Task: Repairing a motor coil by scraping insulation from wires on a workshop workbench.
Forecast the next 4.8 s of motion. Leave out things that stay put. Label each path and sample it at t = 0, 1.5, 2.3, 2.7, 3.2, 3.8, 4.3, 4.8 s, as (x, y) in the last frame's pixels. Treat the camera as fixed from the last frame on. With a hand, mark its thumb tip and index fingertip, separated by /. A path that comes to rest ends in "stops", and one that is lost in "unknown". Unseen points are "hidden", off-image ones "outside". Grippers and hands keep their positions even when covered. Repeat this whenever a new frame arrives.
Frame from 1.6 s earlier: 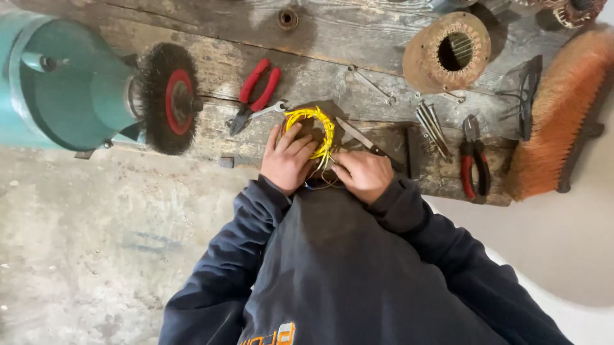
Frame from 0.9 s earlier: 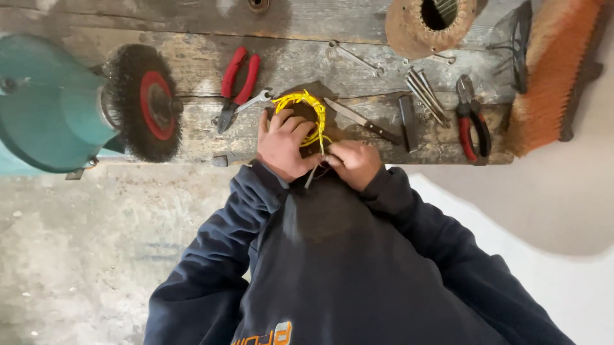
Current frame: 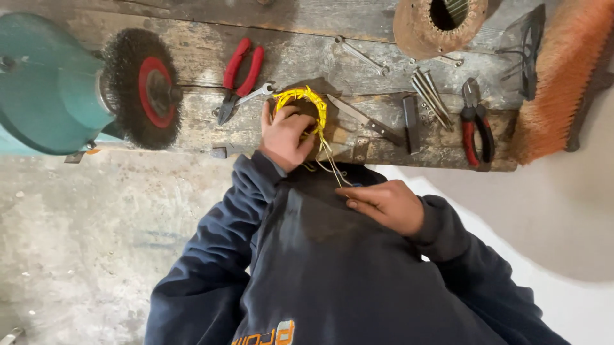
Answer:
knife with dark handle: (366, 121) (366, 121) (330, 133) (329, 134) (324, 133) (324, 138) (352, 132) (355, 103)
looped piece of yellowish binding string: hidden (278, 178) (287, 164) (292, 159) (287, 158) (292, 148) (277, 144) hidden
left hand: (313, 138)/(312, 122) (307, 137)/(308, 132) (314, 121)/(304, 130) (311, 108)/(304, 120) (303, 104)/(305, 116) (295, 95)/(301, 107) (291, 103)/(281, 109) (234, 153)/(203, 123)
right hand: (350, 207)/(339, 191) (353, 131)/(355, 121) (338, 150)/(343, 135) (334, 152)/(339, 139) (328, 148)/(332, 138) (329, 158)/(336, 148) (354, 151)/(356, 139) (356, 131)/(358, 115)

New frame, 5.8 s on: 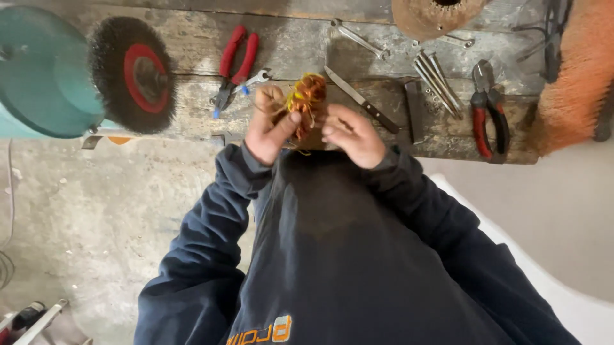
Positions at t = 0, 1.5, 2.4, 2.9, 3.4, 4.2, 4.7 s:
copper motor coil with yellow sleeving: (306, 101) (297, 116) (314, 134) (324, 146) (324, 149) (299, 111) (295, 96)
long piece of yellowish binding string: hidden (338, 153) (340, 164) (330, 101) (323, 55) stops
left hand: (300, 118)/(284, 107) (291, 154)/(283, 122) (324, 172)/(325, 143) (325, 178)/(328, 161) (318, 181)/(315, 163) (309, 143)/(311, 125) (306, 122)/(307, 109)
right hand: (330, 131)/(325, 111) (354, 186)/(368, 190) (387, 244)/(392, 232) (359, 106)/(377, 114) (402, 59)/(408, 40) (361, 129)/(363, 114) (321, 118)/(321, 108)

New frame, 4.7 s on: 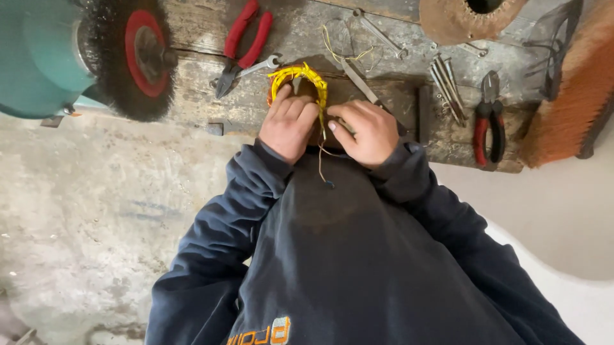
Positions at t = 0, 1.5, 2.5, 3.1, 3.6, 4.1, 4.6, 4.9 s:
copper motor coil with yellow sleeving: (298, 94) (297, 89) (284, 104) (283, 100) (283, 99) (285, 101) (293, 90) (293, 85)
knife with dark handle: (367, 92) (373, 94) (309, 125) (297, 113) (295, 108) (299, 112) (374, 112) (379, 83)
left hand: (310, 123)/(313, 111) (328, 116)/(309, 94) (296, 134)/(286, 67) (297, 130)/(285, 64) (298, 128)/(283, 65) (300, 124)/(280, 59) (307, 124)/(306, 82) (316, 116)/(306, 88)
right hand: (331, 124)/(331, 113) (378, 103)/(386, 97) (315, 143)/(322, 120) (305, 135)/(307, 110) (309, 130)/(310, 107) (311, 134)/(312, 111) (371, 131)/(385, 109) (378, 105)/(384, 86)

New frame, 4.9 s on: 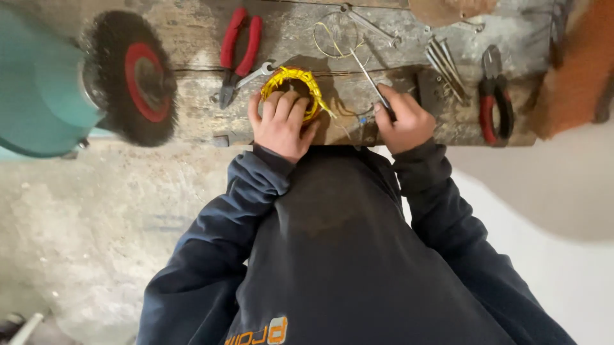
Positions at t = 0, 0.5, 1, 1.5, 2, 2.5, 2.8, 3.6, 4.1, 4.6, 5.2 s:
copper motor coil with yellow sleeving: (292, 94) (300, 92) (301, 89) (287, 82) (308, 81) (316, 82) (319, 77) (316, 76) (309, 80) (300, 82) (311, 78)
knife with dark handle: (372, 84) (378, 70) (404, 58) stops
left hand: (317, 122)/(305, 95) (329, 107)/(318, 93) (331, 106)/(320, 93) (335, 109)/(322, 90) (335, 107)/(318, 91) (322, 88)/(313, 91) (323, 81)/(319, 84) (340, 101)/(334, 75) (322, 108)/(310, 82) (313, 116)/(296, 87) (335, 122)/(333, 89)
right hand: (378, 104)/(381, 85) (381, 96)/(378, 80) (338, 95)/(340, 90) (303, 73)/(307, 62) (393, 30)/(407, 32) (371, 102)/(370, 94) (349, 84)/(355, 73) (357, 93)/(352, 78) (342, 90)/(324, 84) (339, 104)/(339, 106) (329, 88)/(328, 100)

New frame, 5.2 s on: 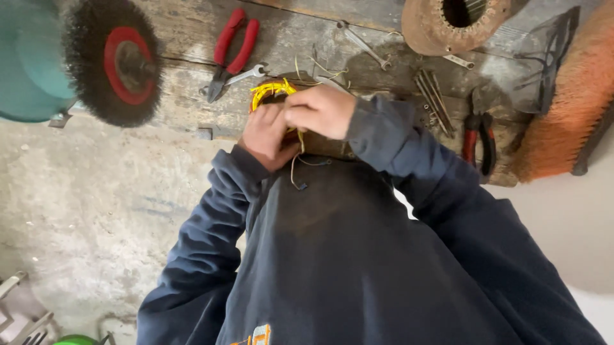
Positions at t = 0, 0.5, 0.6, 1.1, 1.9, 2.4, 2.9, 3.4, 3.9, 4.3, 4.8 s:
copper motor coil with yellow sleeving: (275, 101) (280, 107) (280, 107) (281, 106) (281, 109) (279, 108) (273, 112) (280, 113) (271, 107) (269, 114) (276, 108)
left hand: (298, 143)/(296, 113) (270, 108)/(270, 105) (267, 109)/(265, 107) (286, 122)/(297, 101) (292, 114)/(291, 114) (282, 113)/(283, 108) (278, 116)/(280, 112) (287, 118)/(287, 112) (268, 117)/(269, 112) (214, 127)/(185, 106) (303, 128)/(290, 105)
right hand: (291, 114)/(292, 122) (308, 87)/(302, 91) (321, 98)/(316, 99) (313, 126)/(314, 115) (313, 130)/(314, 111) (305, 121)/(296, 109) (297, 123)/(297, 122) (338, 129)/(342, 127) (271, 156)/(263, 134) (309, 125)/(311, 117) (316, 127)/(319, 117)

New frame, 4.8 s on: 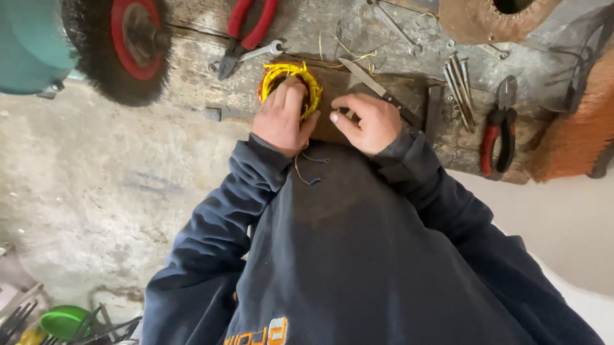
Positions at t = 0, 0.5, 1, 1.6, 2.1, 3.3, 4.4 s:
copper motor coil with yellow sleeving: (290, 92) (291, 93) (294, 92) (275, 88) (274, 85) (295, 92) (308, 98)
left hand: (317, 115)/(305, 90) (323, 112)/(303, 100) (321, 109)/(303, 101) (294, 117)/(287, 87) (285, 117)/(290, 92) (309, 123)/(310, 110) (329, 142)/(319, 122)
right hand: (332, 116)/(335, 105) (331, 115)/(335, 95) (335, 113)/(332, 91) (304, 105)/(293, 101) (347, 111)/(359, 125) (323, 114)/(338, 119) (361, 119)/(361, 115)

